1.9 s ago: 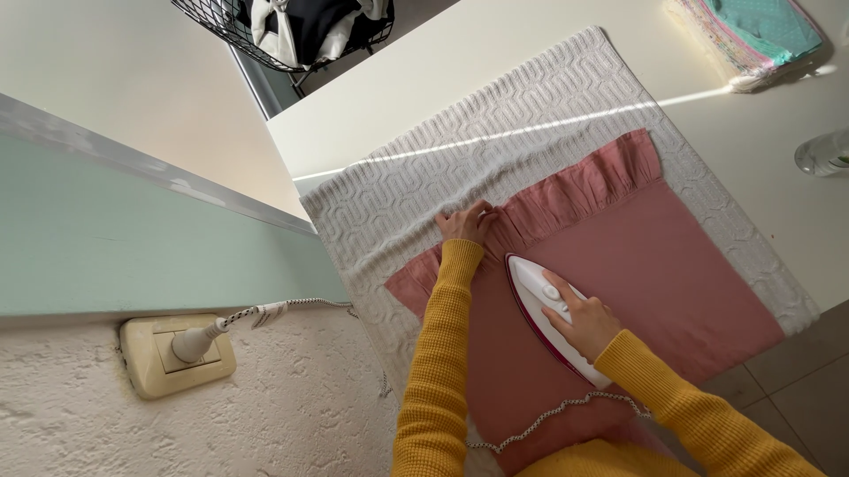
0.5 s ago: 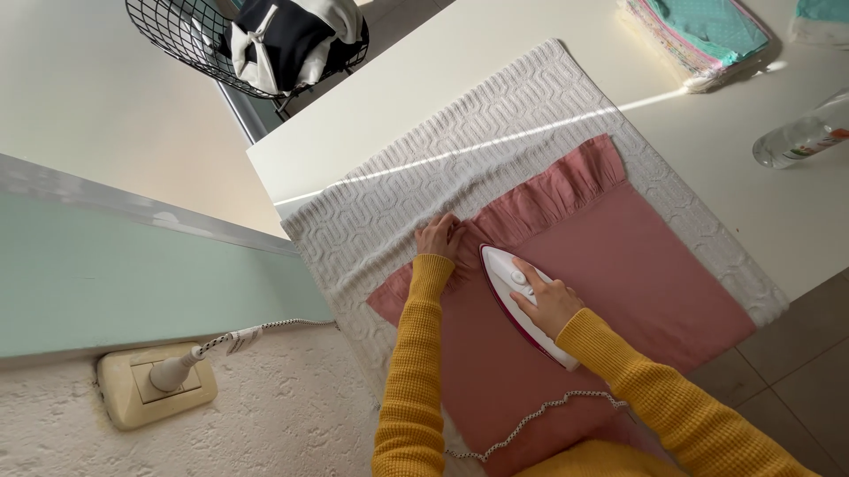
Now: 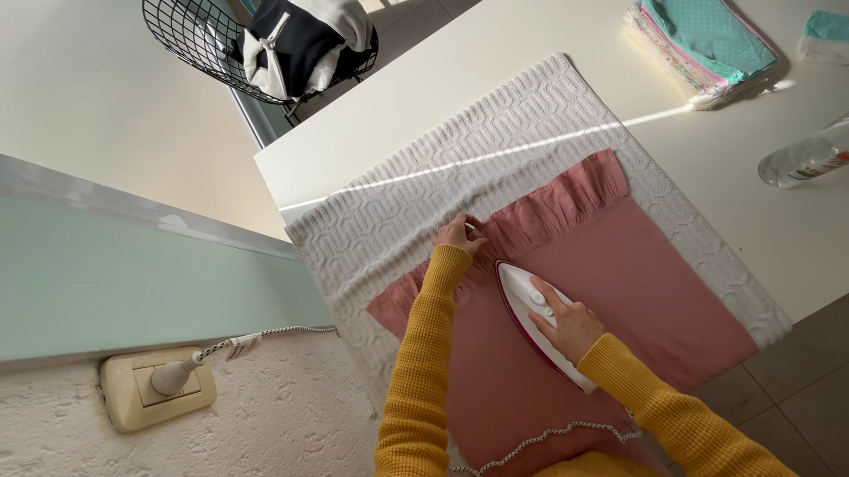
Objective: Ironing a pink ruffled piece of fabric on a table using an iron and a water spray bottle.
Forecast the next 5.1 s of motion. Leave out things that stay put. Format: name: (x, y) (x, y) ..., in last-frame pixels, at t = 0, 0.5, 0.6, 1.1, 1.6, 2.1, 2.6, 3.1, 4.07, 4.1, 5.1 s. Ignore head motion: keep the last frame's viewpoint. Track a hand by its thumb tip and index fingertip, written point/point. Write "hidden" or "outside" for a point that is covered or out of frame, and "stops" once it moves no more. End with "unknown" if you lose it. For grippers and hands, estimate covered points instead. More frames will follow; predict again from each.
white and magenta iron: (544, 321) (548, 320) (544, 316) (526, 290) (544, 302) (543, 291) (554, 310) (536, 291) (551, 294) (547, 288) (576, 307)
left hand: (483, 241)/(471, 227) (478, 224)/(468, 214) (478, 223)/(467, 213) (478, 222)/(468, 210) (504, 231)/(486, 221) (490, 212)/(482, 214) (491, 213)/(482, 213) (493, 215)/(485, 216) (514, 204)/(504, 211) stops
right hand: (535, 317)/(539, 279) (537, 315)/(540, 276) (534, 313)/(538, 273) (519, 291)/(524, 252) (535, 297)/(539, 257) (534, 285)/(538, 249) (545, 307)/(548, 265) (526, 284)/(531, 248) (546, 290)/(552, 254) (542, 284)/(549, 249) (566, 295)/(572, 258)

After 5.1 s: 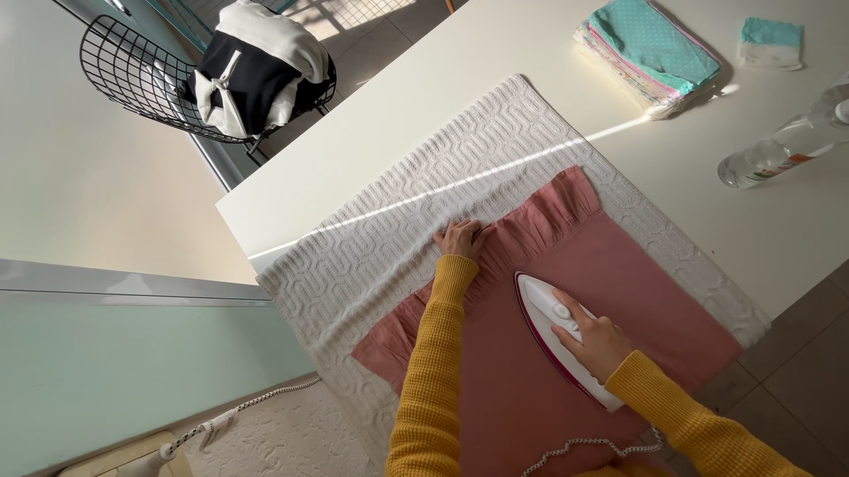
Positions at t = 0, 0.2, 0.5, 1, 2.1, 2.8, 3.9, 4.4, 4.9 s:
white and magenta iron: (565, 335) (546, 313) (603, 362) (558, 318) (550, 297) (616, 271) (455, 428) (490, 460) (455, 433)
left hand: (491, 227)/(481, 234) (492, 229)/(481, 235) (505, 233)/(494, 228) (491, 222)/(490, 221) (488, 219)/(488, 216) (498, 247)/(483, 224) outside/(403, 461) (388, 345)/(369, 335) (391, 340)/(385, 335)
right hand: (554, 323)/(556, 283) (534, 303)/(539, 265) (591, 352)/(592, 310) (546, 315)/(552, 275) (536, 287)/(542, 249) (607, 249)/(620, 219) (433, 428)/(428, 384) (473, 455)/(463, 411) (437, 428)/(429, 388)

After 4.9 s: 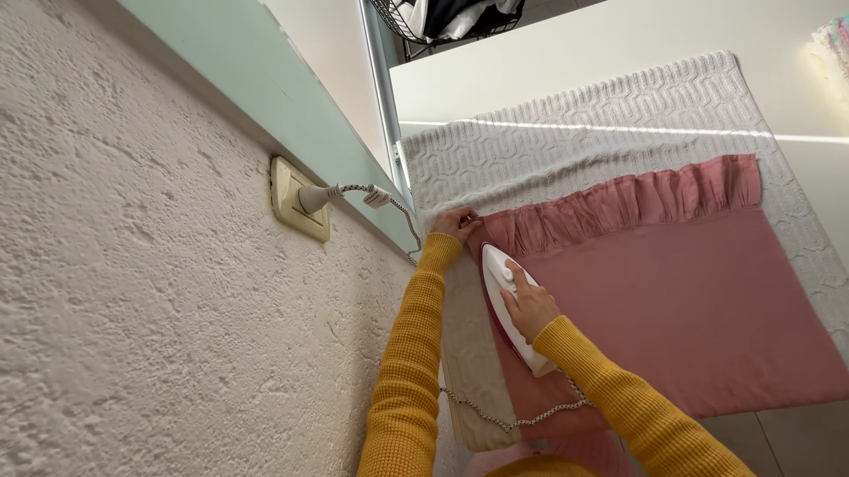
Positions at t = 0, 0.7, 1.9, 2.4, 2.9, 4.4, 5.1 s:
white and magenta iron: (515, 303) (503, 297) (493, 301) (488, 284) (498, 308) (555, 328) (534, 339)
left hand: (481, 223)/(475, 219) (479, 218)/(473, 215) (463, 213)/(457, 208) (463, 214)/(458, 211) (468, 216)/(462, 214) (466, 221)/(455, 214) (463, 223)/(451, 207)
right hand: (503, 292)/(507, 261) (489, 285)/(495, 254) (476, 290)/(486, 259) (475, 279)/(486, 250) (485, 292)/(494, 261) (548, 317)/(558, 284) (522, 334)/(531, 299)

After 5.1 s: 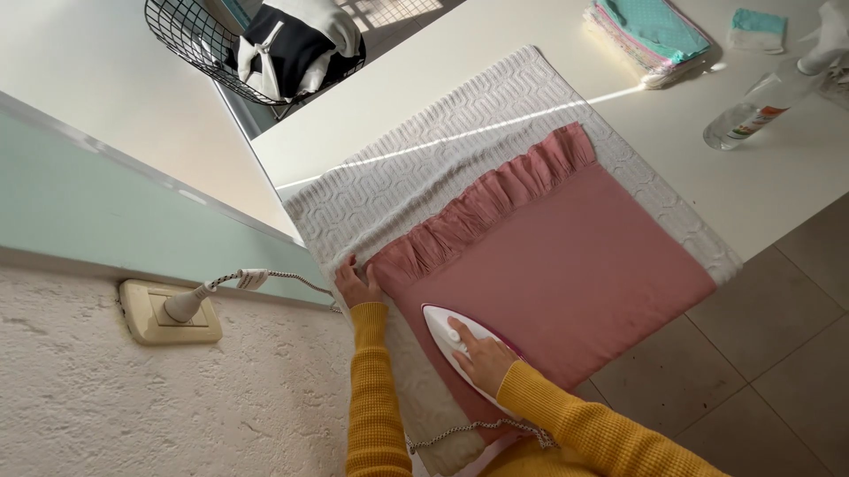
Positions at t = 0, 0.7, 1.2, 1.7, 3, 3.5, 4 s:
white and magenta iron: (466, 354) (543, 324) (651, 288) (594, 280) (543, 212) (546, 207) (527, 188)
left hand: (369, 265)/(353, 255) (464, 385)/(430, 365) (460, 412)/(414, 403) (435, 259)/(408, 237) (497, 159)/(489, 167) (480, 170)/(473, 167) (477, 178)/(473, 165)
right hand: (454, 353)/(452, 316) (530, 319)/(527, 283) (642, 273)/(638, 242) (586, 279)/(564, 250) (535, 203)/(539, 178) (533, 195)/(535, 169) (519, 180)/(523, 155)

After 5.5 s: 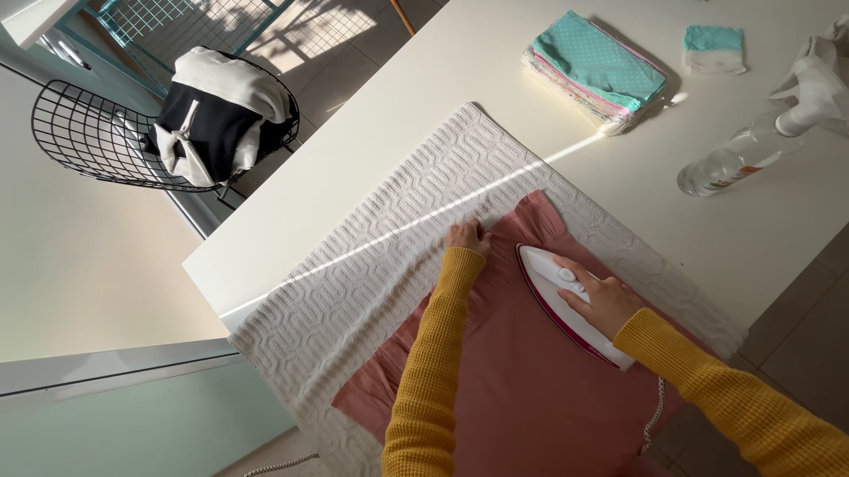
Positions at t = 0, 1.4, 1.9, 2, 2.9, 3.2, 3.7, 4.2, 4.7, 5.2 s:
white and magenta iron: (572, 302) (568, 250) (568, 239) (579, 250) (547, 220) (565, 231) (538, 218) (617, 324) (583, 294) (607, 310)
left hand: (490, 233)/(483, 238) (505, 203)/(497, 202) (499, 214)/(488, 216) (499, 214)/(490, 215) (500, 216)/(494, 214) (502, 216)/(495, 217) (494, 218)/(488, 216) (512, 212)/(506, 213) (505, 209)/(517, 199) (525, 206)/(525, 202)
right hand: (557, 291)/(556, 255) (558, 237)/(558, 206) (558, 231)/(554, 199) (560, 237)/(554, 204) (537, 211)/(535, 181) (550, 219)/(545, 185) (530, 205)/(529, 176) (609, 320)/(602, 276) (573, 293)/(566, 254) (599, 306)/(593, 265)

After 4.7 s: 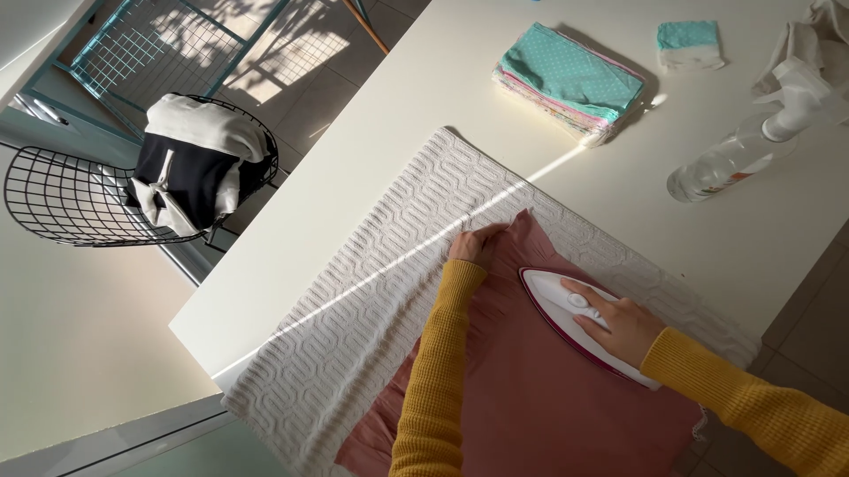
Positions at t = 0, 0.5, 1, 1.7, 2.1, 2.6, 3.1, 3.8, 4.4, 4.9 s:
white and magenta iron: (586, 323) (614, 339) (573, 304) (545, 270) (549, 251) (627, 358) (563, 336) (605, 386) outside (731, 373)
left hand: (496, 237)/(507, 225) (516, 232)/(516, 227) (501, 253)/(476, 246) (477, 257)/(461, 248) (475, 265)/(463, 256) (497, 242)/(489, 223) (484, 249)/(474, 232) (394, 333)/(389, 318) (382, 457)/(344, 454) outside
right hand: (576, 324)/(564, 281) (605, 336)/(594, 291) (567, 297)/(555, 257) (529, 266)/(518, 233) (535, 237)/(530, 205) (616, 355)/(603, 311) (548, 332)/(541, 290) (586, 376)/(570, 332) outside (720, 357)/(714, 309)

